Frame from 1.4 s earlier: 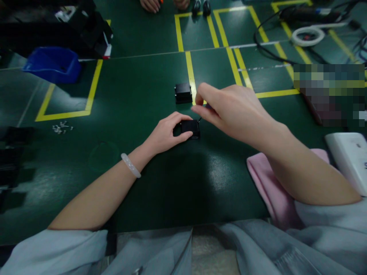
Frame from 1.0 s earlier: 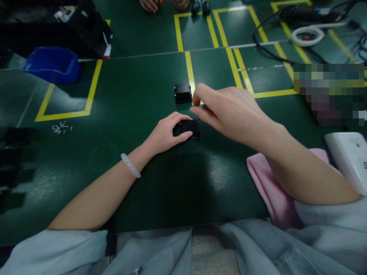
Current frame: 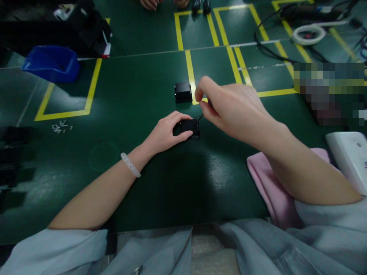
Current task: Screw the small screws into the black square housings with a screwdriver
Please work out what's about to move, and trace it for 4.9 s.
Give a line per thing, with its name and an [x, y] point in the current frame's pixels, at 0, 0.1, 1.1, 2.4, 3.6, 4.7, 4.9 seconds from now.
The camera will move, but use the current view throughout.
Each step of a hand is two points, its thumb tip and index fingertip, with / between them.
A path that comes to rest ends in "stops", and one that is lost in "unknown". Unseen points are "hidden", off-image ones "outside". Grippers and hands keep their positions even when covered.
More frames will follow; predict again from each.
right hand: [203, 100]/[196, 96] [204, 100]/[196, 94] [205, 102]/[196, 96] [200, 105]/[196, 98] [197, 105]/[198, 101] [203, 103]/[198, 96] [200, 104]/[198, 96]

